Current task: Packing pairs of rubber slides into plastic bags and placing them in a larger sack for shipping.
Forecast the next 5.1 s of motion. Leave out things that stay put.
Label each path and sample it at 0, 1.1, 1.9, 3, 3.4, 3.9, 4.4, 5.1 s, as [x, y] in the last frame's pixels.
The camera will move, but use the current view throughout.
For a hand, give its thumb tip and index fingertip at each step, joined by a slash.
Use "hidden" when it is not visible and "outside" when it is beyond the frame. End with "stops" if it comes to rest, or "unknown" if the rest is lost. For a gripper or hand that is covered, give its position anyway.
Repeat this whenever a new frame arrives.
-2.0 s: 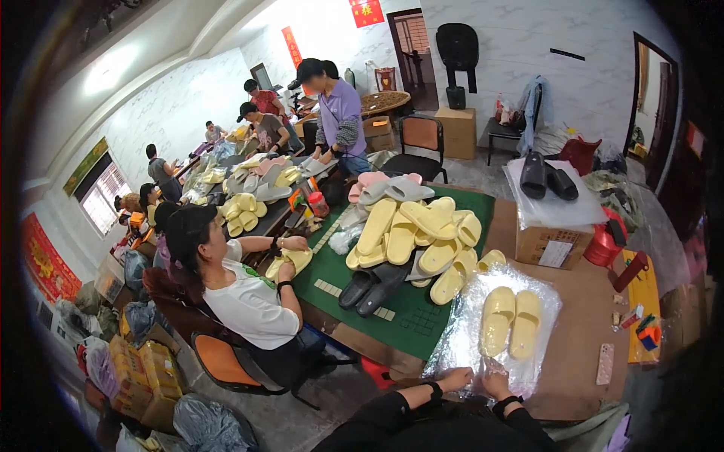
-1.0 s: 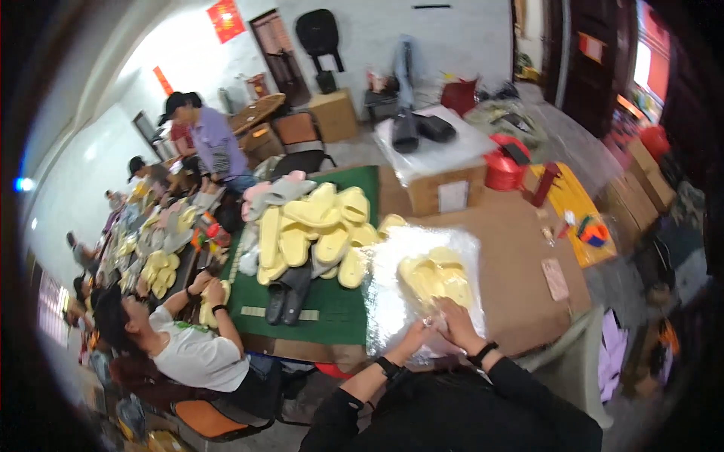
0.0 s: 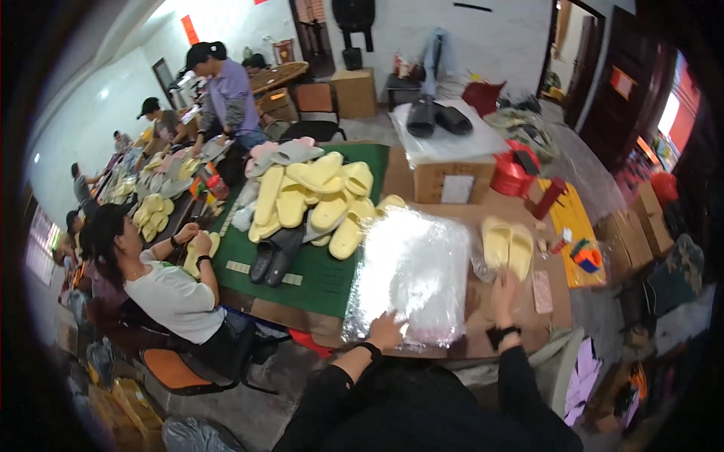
black rubber slide: [284, 255] [284, 255] [284, 255] [303, 255] [357, 285] [369, 293] [364, 294] [345, 273]
black rubber slide: [262, 261] [262, 261] [262, 261] [262, 261] [296, 274] [297, 265] stops
left hand: [398, 334]/[406, 321] [364, 323]/[378, 304] [314, 280]/[300, 260] [325, 271]/[320, 274] [367, 308]/[361, 307] [377, 315]/[370, 314] [367, 296]/[363, 294] [330, 263]/[317, 257]
right hand: [499, 276]/[501, 269] [398, 331]/[398, 315] [385, 331]/[396, 310] [386, 332]/[394, 311] [386, 330]/[389, 312] [387, 334]/[386, 313] stops

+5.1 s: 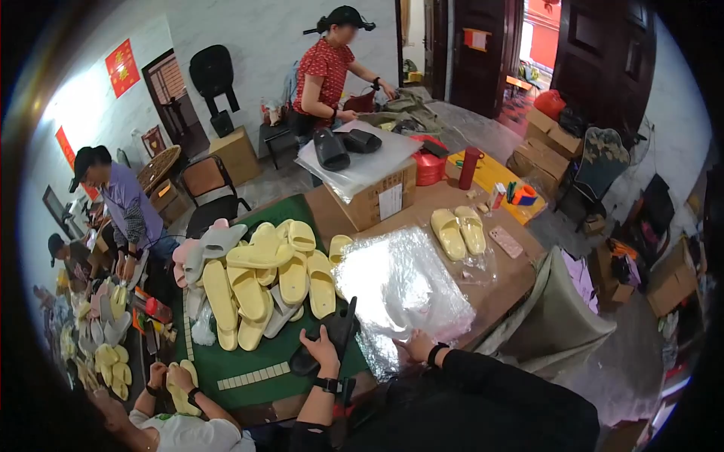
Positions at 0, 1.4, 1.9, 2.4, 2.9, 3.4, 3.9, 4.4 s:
black rubber slide: [343, 330] [360, 357] [376, 313] [416, 302] [428, 291] [419, 290] [418, 280] [416, 272]
black rubber slide: [311, 353] [327, 344] [338, 317] [385, 310] [406, 309] [400, 323] [400, 326] [407, 310]
left hand: [321, 330]/[304, 331] [349, 355]/[338, 346] [368, 326]/[354, 321] [406, 299]/[397, 301] [433, 323]/[422, 316] [417, 344]/[408, 334] [430, 341]/[422, 334] [424, 336]/[416, 329]
right hand: [407, 361]/[394, 340] [400, 356]/[388, 341] [395, 349]/[408, 334] [438, 347]/[431, 341] [444, 298]/[439, 282] [434, 287]/[429, 273] [399, 301]/[390, 286] [406, 281]/[403, 268]

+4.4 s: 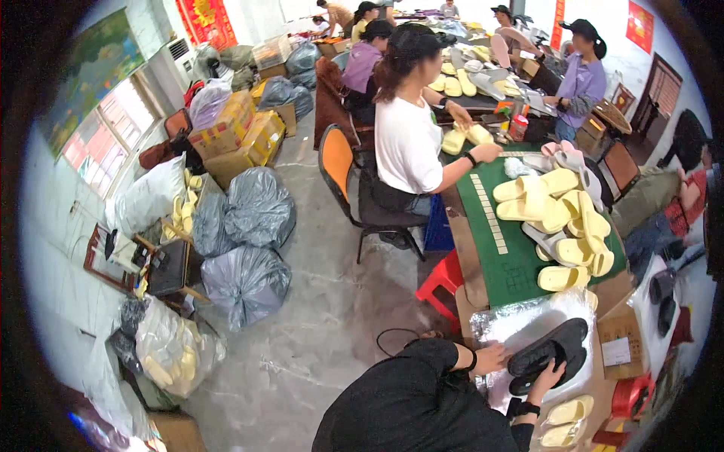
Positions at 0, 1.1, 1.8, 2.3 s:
black rubber slide: [557, 372] [529, 385] [539, 385] [528, 397]
black rubber slide: [547, 347] [517, 378] [527, 380] [517, 390]
left hand: [493, 371]/[503, 365] [492, 354]/[501, 350] [521, 345]/[527, 339] [519, 355]/[518, 355]
right hand: [554, 360]/[564, 360] [534, 403]/[532, 390] [549, 408]/[547, 397] [537, 416]/[535, 411]

